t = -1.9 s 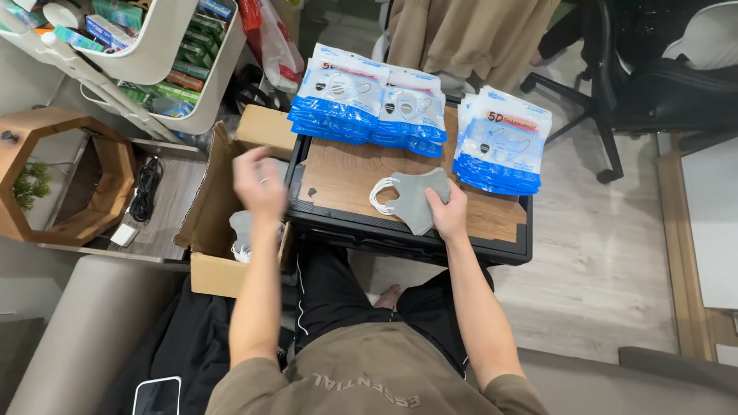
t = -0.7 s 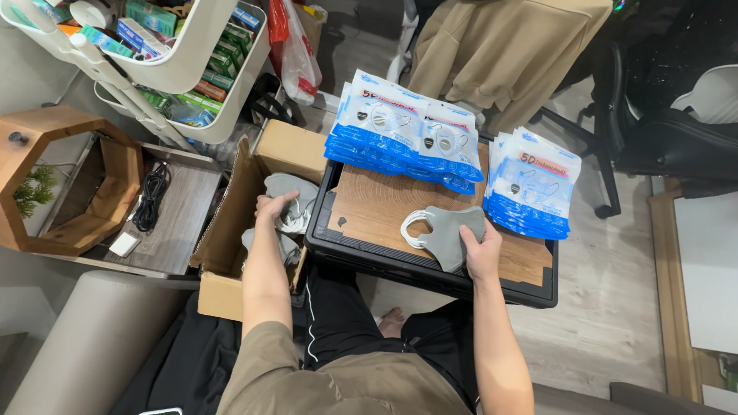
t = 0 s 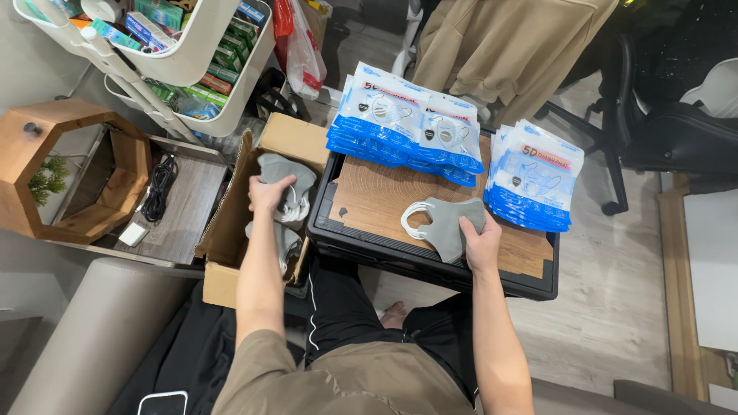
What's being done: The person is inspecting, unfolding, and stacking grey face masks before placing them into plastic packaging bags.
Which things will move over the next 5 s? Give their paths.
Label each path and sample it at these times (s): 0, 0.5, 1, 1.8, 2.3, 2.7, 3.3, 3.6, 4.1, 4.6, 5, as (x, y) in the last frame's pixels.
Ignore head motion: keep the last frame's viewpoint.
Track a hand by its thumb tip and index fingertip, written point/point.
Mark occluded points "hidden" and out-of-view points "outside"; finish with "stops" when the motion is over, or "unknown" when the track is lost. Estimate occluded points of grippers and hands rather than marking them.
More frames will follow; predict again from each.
small stack of grey face masks: (447, 227) (450, 227) (449, 229) (446, 227) (449, 228) (452, 231) (457, 236) (465, 238) stops
thick stack of grey face masks: (288, 184) (302, 163) (360, 193) (400, 227) (402, 225) (435, 233) stops
grey face mask: hidden hidden hidden hidden (374, 198) (389, 199) (457, 232) (466, 235) stops
left hand: (297, 177)/(265, 178) (286, 167)/(279, 131) (342, 186)/(351, 160) (380, 202)/(373, 178) (386, 193)/(375, 166) (389, 173)/(388, 169) (468, 215)/(464, 212) (473, 215)/(468, 213) (473, 215)/(471, 212) (473, 209)/(466, 205) (471, 211)/(465, 206)
right hand: (460, 216)/(460, 215) (464, 220)/(463, 217) (461, 223)/(462, 217) (460, 219)/(462, 214) (464, 220)/(463, 216) (465, 223)/(466, 219) (480, 215)/(468, 214) (492, 215)/(470, 219) (483, 215)/(469, 219) stops

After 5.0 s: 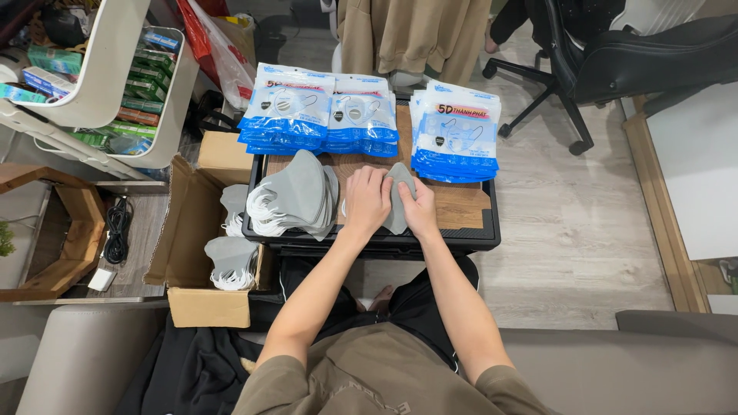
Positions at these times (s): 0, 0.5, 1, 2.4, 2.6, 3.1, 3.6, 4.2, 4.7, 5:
grey face mask: hidden (300, 190) (301, 190) (396, 200) (395, 200) (385, 201) (384, 201) hidden hidden hidden
grey face mask: hidden hidden hidden hidden hidden (301, 190) (302, 189) (384, 200) (396, 201) (397, 201)
left hand: (391, 178)/(387, 174) (306, 166)/(292, 154) (297, 165)/(290, 167) (396, 175)/(392, 176) (390, 175)/(385, 175) (310, 169)/(294, 163) (297, 166)/(294, 160) (385, 178)/(382, 178) (396, 179)/(390, 176) (397, 177)/(389, 176)

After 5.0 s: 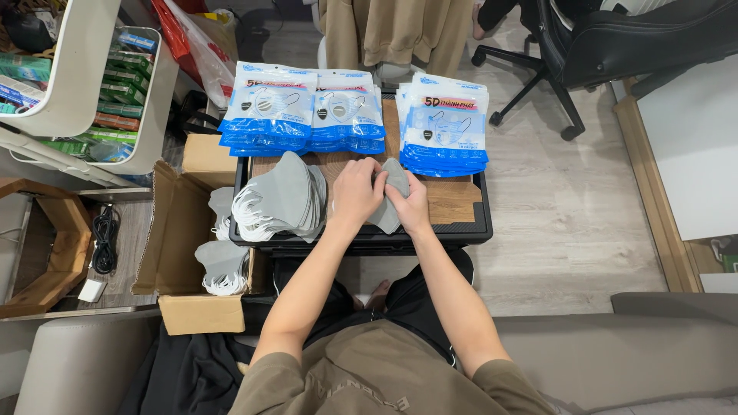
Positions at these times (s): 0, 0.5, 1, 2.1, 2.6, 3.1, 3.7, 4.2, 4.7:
grey face mask: hidden hidden hidden (292, 189) (291, 188) (298, 185) (384, 195) stops
left hand: (385, 174)/(377, 173) (367, 175)/(362, 172) (296, 166)/(270, 153) (296, 164)/(282, 156) (285, 166)/(277, 161) (301, 166)/(298, 166) (386, 171)/(381, 171) (388, 174)/(380, 163) (377, 181)/(384, 165)
right hand: (385, 184)/(387, 178) (387, 185)/(387, 179) (386, 186)/(387, 178) (385, 185)/(386, 179) (386, 186)/(386, 179) (386, 186)/(386, 178) (403, 175)/(390, 171) (393, 184)/(405, 152) (392, 188)/(403, 152)

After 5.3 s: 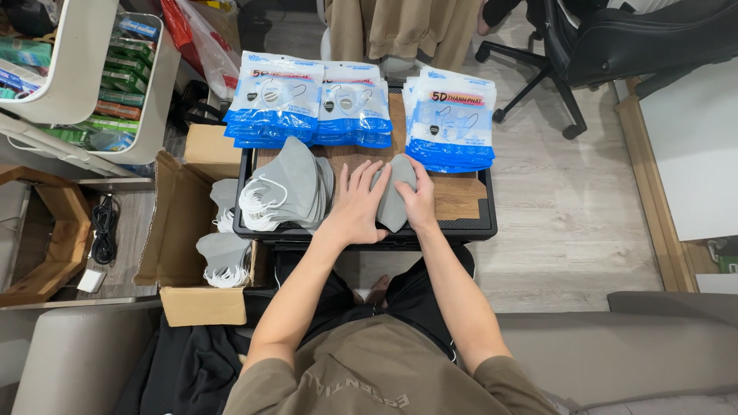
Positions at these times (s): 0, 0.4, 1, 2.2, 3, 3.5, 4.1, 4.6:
grey face mask: hidden hidden hidden (300, 181) (395, 193) (394, 193) hidden hidden
left hand: (385, 235)/(389, 166) (385, 228)/(383, 162) (385, 187)/(382, 177) (290, 157)/(290, 159) (389, 170)/(386, 170) (393, 173)/(384, 154) (443, 133)/(426, 124) (422, 135)/(415, 132)
right hand: (398, 182)/(404, 152) (399, 180)/(399, 161) (399, 188)/(395, 177) (399, 180)/(397, 171) (408, 174)/(401, 162) (396, 178)/(398, 164) (389, 179)/(392, 166) (388, 178)/(391, 172)

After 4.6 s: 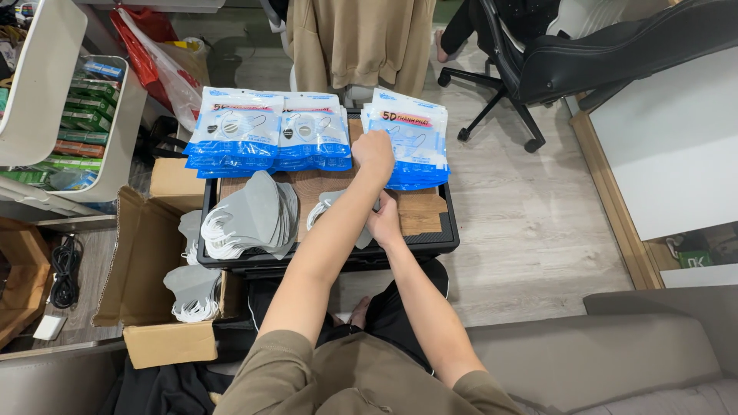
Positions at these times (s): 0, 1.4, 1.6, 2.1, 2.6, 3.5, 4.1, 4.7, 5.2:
small stack of grey face masks: (355, 221) hidden (372, 206) (376, 218) (406, 217) (402, 229) (381, 258) (402, 231) (418, 234)
blue and white plastic mask bag: (409, 136) (336, 207) (329, 208) (335, 191) (336, 202) (348, 201) (357, 201) (363, 204) (387, 200)
left hand: (386, 156)/(379, 154) (376, 217)/(362, 210) (351, 217)/(352, 227) (359, 226)/(353, 215) (365, 226)/(352, 225) (373, 230)/(370, 224) (384, 241)/(391, 228) (381, 242)/(387, 230) (390, 241)/(401, 228)
right hand: (351, 198)/(354, 192) (361, 207)/(366, 194) (358, 201)/(359, 191) (358, 212)/(362, 205) (415, 212)/(415, 201) (406, 229)/(411, 214) (392, 256)/(392, 241) (398, 227)/(404, 221) (394, 211)/(418, 202)

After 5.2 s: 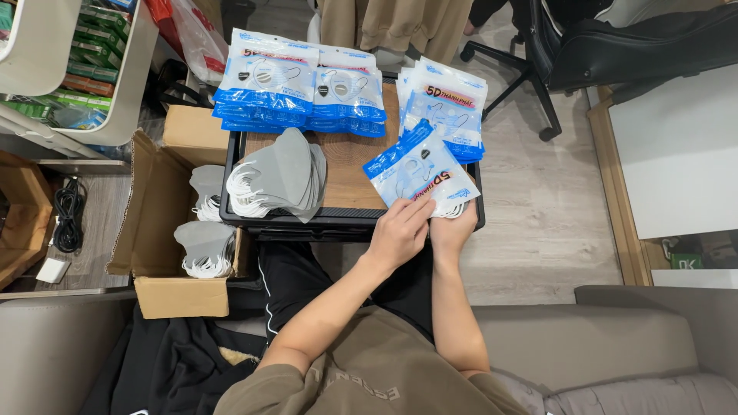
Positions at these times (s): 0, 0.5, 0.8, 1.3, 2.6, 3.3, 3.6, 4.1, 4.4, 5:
small stack of grey face masks: (452, 211) (443, 221) (432, 230) hidden hidden hidden hidden hidden hidden hidden
blue and white plastic mask bag: (421, 173) (422, 177) (407, 185) (417, 176) (416, 198) (406, 226) (404, 206) stops
left hand: (421, 215)/(434, 203) (422, 219)/(433, 211) (417, 222)/(430, 211) (416, 228)/(423, 218) (426, 243)/(439, 235) (389, 206)/(395, 199) (381, 191)/(384, 195) (385, 191)/(391, 193) (385, 187)/(389, 189) (395, 190)/(395, 183)
right hand: (430, 185)/(455, 178) (442, 198)/(454, 185) (439, 202)/(441, 195) (450, 207)/(462, 202) (420, 202)/(424, 194) (453, 201)/(455, 185) (442, 194)/(448, 202) (434, 195)/(435, 197) (423, 195)/(429, 187) (412, 191)/(419, 192)

